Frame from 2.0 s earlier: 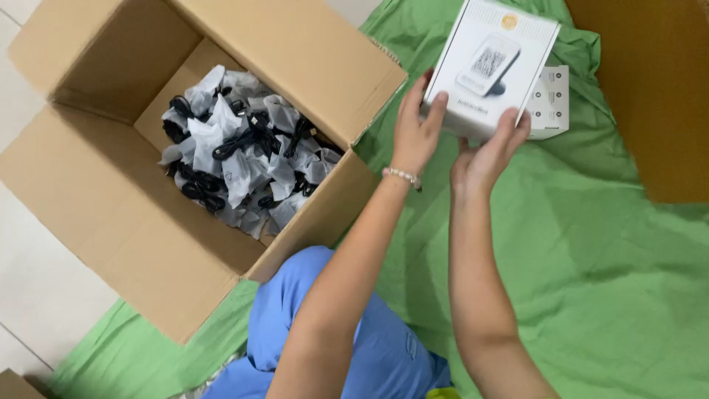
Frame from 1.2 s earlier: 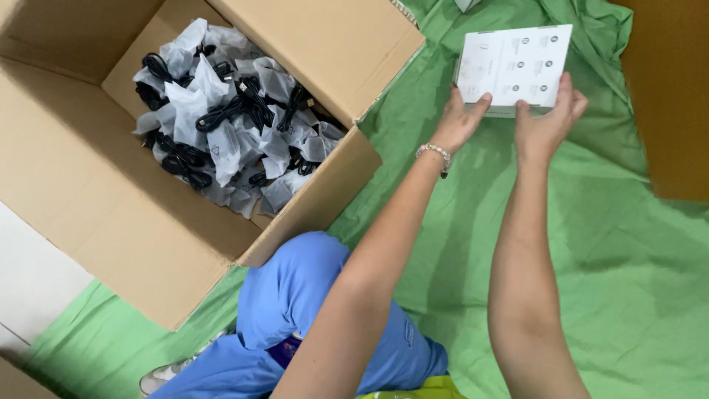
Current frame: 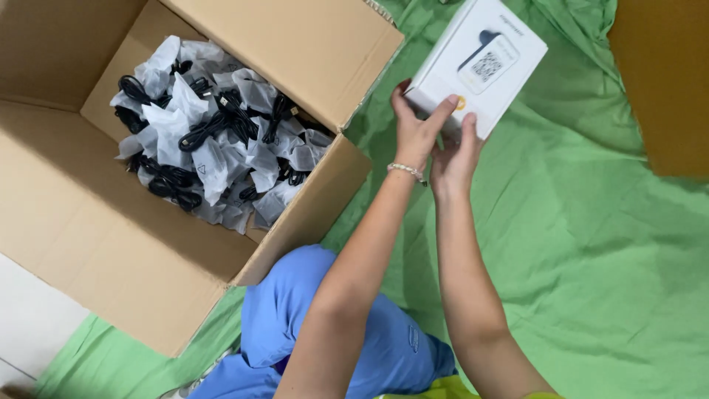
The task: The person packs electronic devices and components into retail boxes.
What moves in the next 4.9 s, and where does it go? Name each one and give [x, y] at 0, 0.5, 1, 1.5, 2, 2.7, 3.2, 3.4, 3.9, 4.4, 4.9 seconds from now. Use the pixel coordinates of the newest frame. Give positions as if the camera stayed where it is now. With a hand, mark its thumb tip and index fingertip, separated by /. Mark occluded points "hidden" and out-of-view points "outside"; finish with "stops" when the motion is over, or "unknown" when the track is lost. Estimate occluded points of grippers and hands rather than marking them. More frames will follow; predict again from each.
white JioVoiceBox retail box: [477, 69] outside stops
left hand: [444, 97]/[398, 82] [441, 97]/[423, 68] [65, 180]/[51, 163] [131, 275]/[106, 264] [147, 259]/[118, 248] [122, 269]/[99, 262] [120, 273]/[97, 262] [128, 262]/[124, 247] [133, 262]/[123, 244] [117, 271]/[85, 259] [110, 277]/[79, 263]
right hand: [471, 121]/[480, 104] [457, 56]/[477, 38] [54, 168]/[24, 160] [132, 291]/[81, 290] [148, 269]/[106, 268] [100, 295]/[78, 297] [134, 268]/[101, 260] [140, 267]/[102, 257] [138, 275]/[100, 262] [129, 278]/[84, 265] [131, 271]/[90, 264]

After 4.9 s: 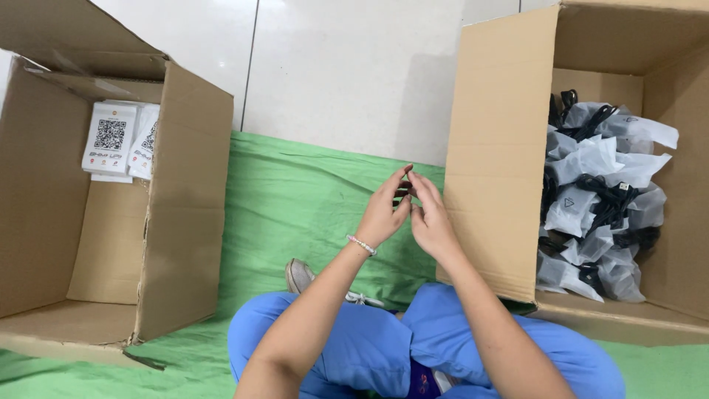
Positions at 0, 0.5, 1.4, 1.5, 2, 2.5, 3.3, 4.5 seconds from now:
white JioVoiceBox retail box: hidden hidden [255, 166] [255, 165] [383, 185] [405, 194] [428, 190] [397, 210]
left hand: [408, 197]/[410, 164] [409, 197]/[410, 165] [255, 155]/[229, 138] [239, 161]/[214, 158] [360, 171]/[349, 170] [391, 184]/[384, 168] [409, 249]/[427, 224] [291, 146]/[304, 142]
right hand: [416, 208]/[411, 172] [418, 210]/[410, 173] [293, 186]/[299, 173] [279, 188]/[287, 177] [406, 202]/[419, 183] [435, 216]/[430, 217] [444, 257]/[444, 228] [421, 248]/[420, 245]

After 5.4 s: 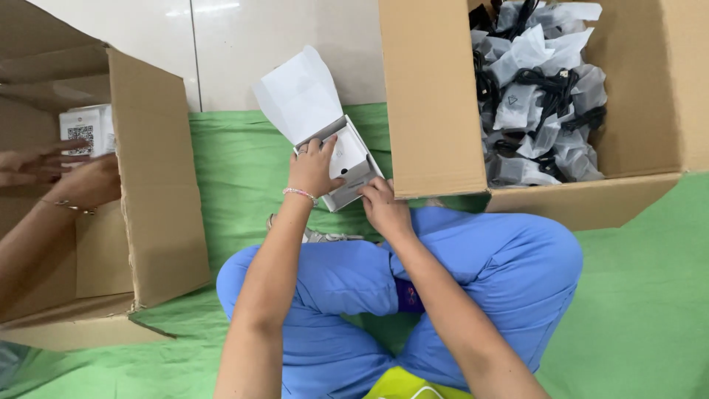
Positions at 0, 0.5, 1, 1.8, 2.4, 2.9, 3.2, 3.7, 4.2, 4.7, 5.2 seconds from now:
white JioVoiceBox retail box: [341, 164] [343, 172] [333, 165] [328, 166] [328, 170] [331, 165] [332, 165] [337, 165] [342, 162] stops
white folded cardboard insert: [345, 156] [326, 140] [260, 150] stops
power adapter in translucent wrap: hidden hidden [333, 162] [339, 165] [342, 167] [348, 162] [353, 164] [332, 141] [330, 145] [299, 129] [486, 69]
coiled black USB cable: hidden hidden hidden hidden hidden hidden [335, 193] [345, 181] [344, 188] [335, 154] [507, 89]
left hand: [342, 188]/[332, 136] [324, 168]/[298, 119] [272, 181]/[232, 150] [340, 167]/[344, 164] [319, 172]/[338, 160] [334, 173]/[347, 160] [335, 177]/[349, 155] [326, 148]/[320, 130] [324, 151]/[313, 140] [290, 124]/[286, 116] [497, 99]/[490, 57]
right hand: [364, 198]/[360, 193] [363, 199]/[359, 194] [360, 199]/[354, 194] [358, 201]/[351, 195] [356, 202]/[349, 184] [359, 210]/[347, 187] [360, 209]/[346, 184] [359, 194]/[351, 180] [346, 175]/[348, 177] [339, 156]/[338, 149] [531, 101]/[528, 81]

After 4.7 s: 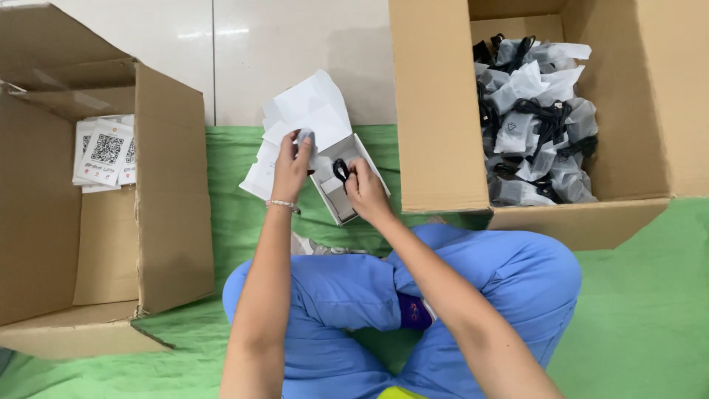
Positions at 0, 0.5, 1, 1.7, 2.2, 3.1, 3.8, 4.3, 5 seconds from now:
white folded cardboard insert: [266, 168] [266, 168] [266, 168] [266, 168] [285, 159] [351, 174] [345, 175] stops
power adapter in translucent wrap: [307, 147] [493, 103] [524, 143] stops
coiled black USB cable: [342, 172] [512, 121] [528, 167] stops
left hand: [308, 140]/[303, 133] [507, 127]/[500, 91] [442, 155]/[449, 139] [329, 167]/[330, 163] [295, 197]/[248, 158] [333, 189]/[331, 150] [317, 158]/[314, 146] [325, 159]/[317, 151] [323, 178]/[298, 147]
right hand: [351, 173]/[351, 167] [536, 130]/[532, 113] [489, 127]/[487, 116] [350, 229]/[356, 203] [346, 225]/[352, 205] [383, 185]/[377, 153] [382, 181]/[376, 153] [379, 181]/[378, 154] [379, 190]/[370, 162]

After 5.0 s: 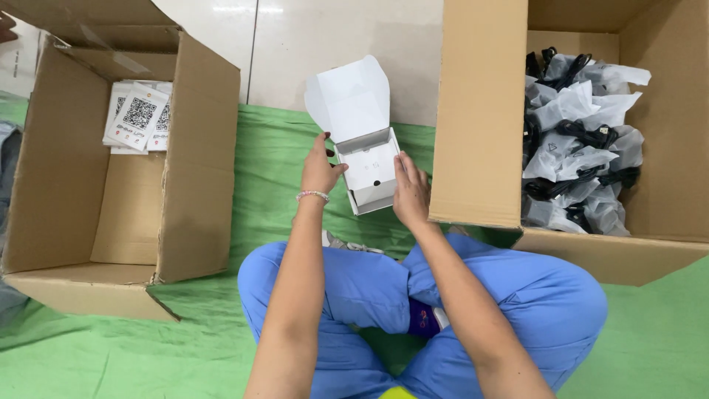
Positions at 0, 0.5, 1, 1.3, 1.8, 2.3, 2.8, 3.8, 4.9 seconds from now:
left hand: [347, 168]/[326, 134] [345, 163]/[321, 121] [329, 154]/[314, 132] [313, 131]/[324, 138] [299, 128]/[316, 136] [303, 113]/[304, 116] [283, 92]/[323, 89] [359, 195]/[349, 141] [338, 173]/[348, 151]
right hand: [402, 188]/[397, 158] [368, 210]/[380, 208] [366, 209]/[375, 187] [365, 207]/[374, 190] [373, 207]/[375, 199] [403, 199]/[402, 167] [397, 202]/[397, 170] [408, 172]/[410, 143] [429, 162]/[422, 153]

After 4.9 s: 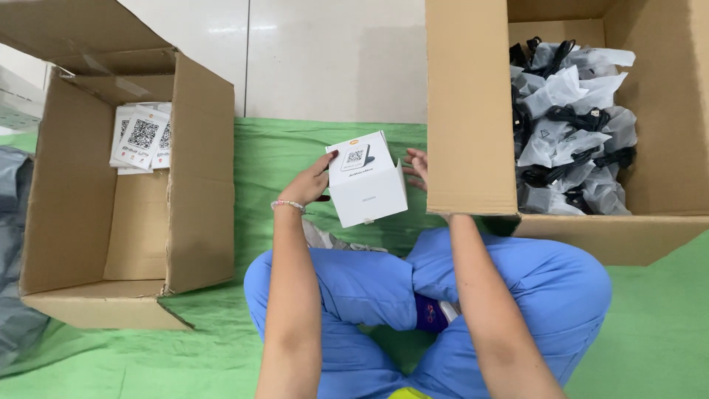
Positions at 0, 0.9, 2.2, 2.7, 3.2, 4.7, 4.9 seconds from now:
white JioVoiceBox retail box: [366, 177] [368, 180] [364, 179] [365, 178] [364, 175] [369, 89] [531, 102]
left hand: [328, 175]/[337, 153] [357, 190]/[326, 142] [360, 214]/[351, 205] [356, 219]/[347, 186] [356, 215]/[346, 181] [345, 139]/[307, 87] [491, 169]/[457, 101]
right hand: [416, 159]/[410, 151] [385, 194]/[397, 166] [379, 194]/[387, 199] [379, 203]/[393, 193] [379, 198]/[394, 190] [418, 161]/[428, 116] [572, 174]/[582, 145]

